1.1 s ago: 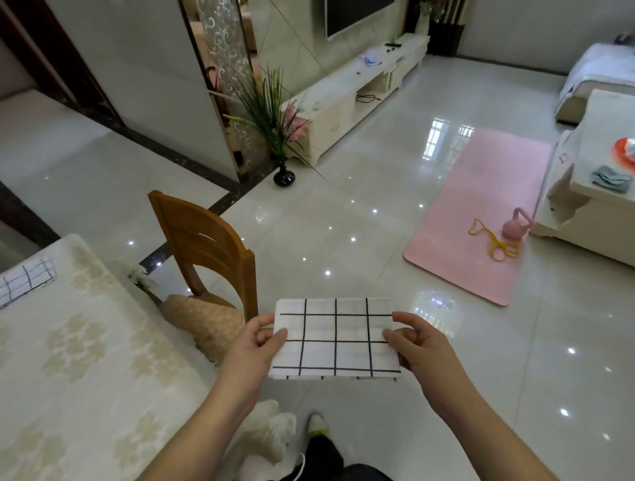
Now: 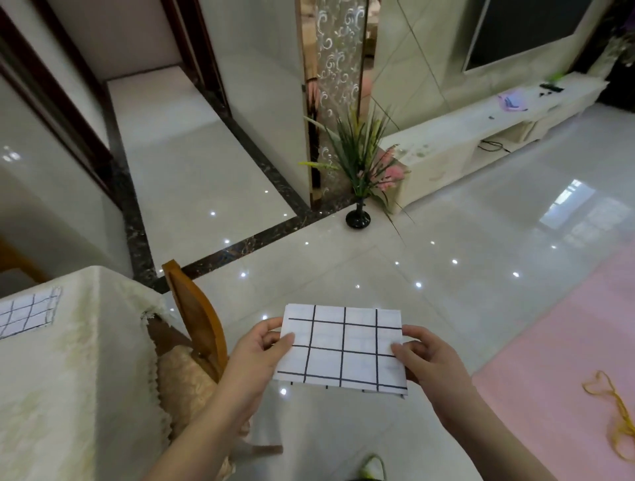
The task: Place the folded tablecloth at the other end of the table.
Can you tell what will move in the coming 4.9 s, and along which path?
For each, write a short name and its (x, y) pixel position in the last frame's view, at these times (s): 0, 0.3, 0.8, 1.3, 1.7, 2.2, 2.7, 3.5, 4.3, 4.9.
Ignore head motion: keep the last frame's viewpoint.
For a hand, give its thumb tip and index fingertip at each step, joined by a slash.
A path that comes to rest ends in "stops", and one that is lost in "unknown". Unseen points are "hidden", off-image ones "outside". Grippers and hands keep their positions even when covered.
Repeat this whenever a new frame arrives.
folded white tablecloth with black grid: (342, 348) (335, 289) (287, 218) (253, 185) (222, 170) (152, 172) (93, 174) (1, 201) outside (7, 311)
left hand: (292, 337)/(292, 320) (290, 286)/(289, 274) (249, 221)/(247, 214) (223, 190)/(218, 186) (196, 179)/(189, 177) (127, 184)/(119, 184) (67, 188)/(57, 188) outside (7, 292)/(7, 296) (43, 305)/(44, 306)
right hand: (392, 348)/(389, 335) (378, 281)/(374, 271) (319, 202)/(315, 196) (278, 168)/(274, 164) (241, 151)/(238, 150) (165, 152)/(161, 151) (108, 155)/(104, 155) outside outside outside

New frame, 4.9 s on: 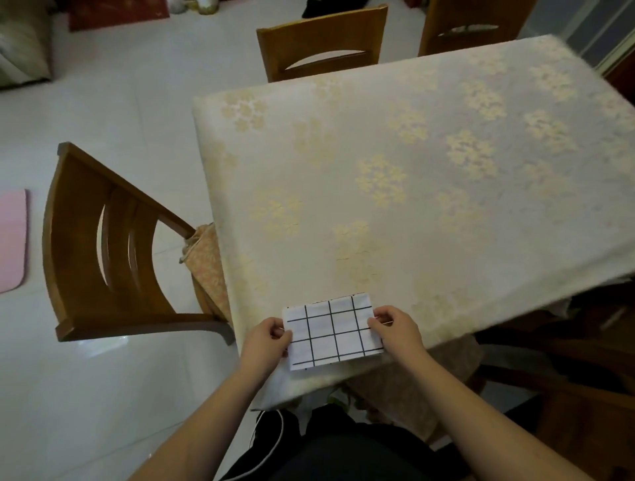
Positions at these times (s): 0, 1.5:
left hand: (288, 331)/(288, 330) (313, 347)/(293, 310)
right hand: (370, 317)/(371, 313) (339, 326)/(348, 291)

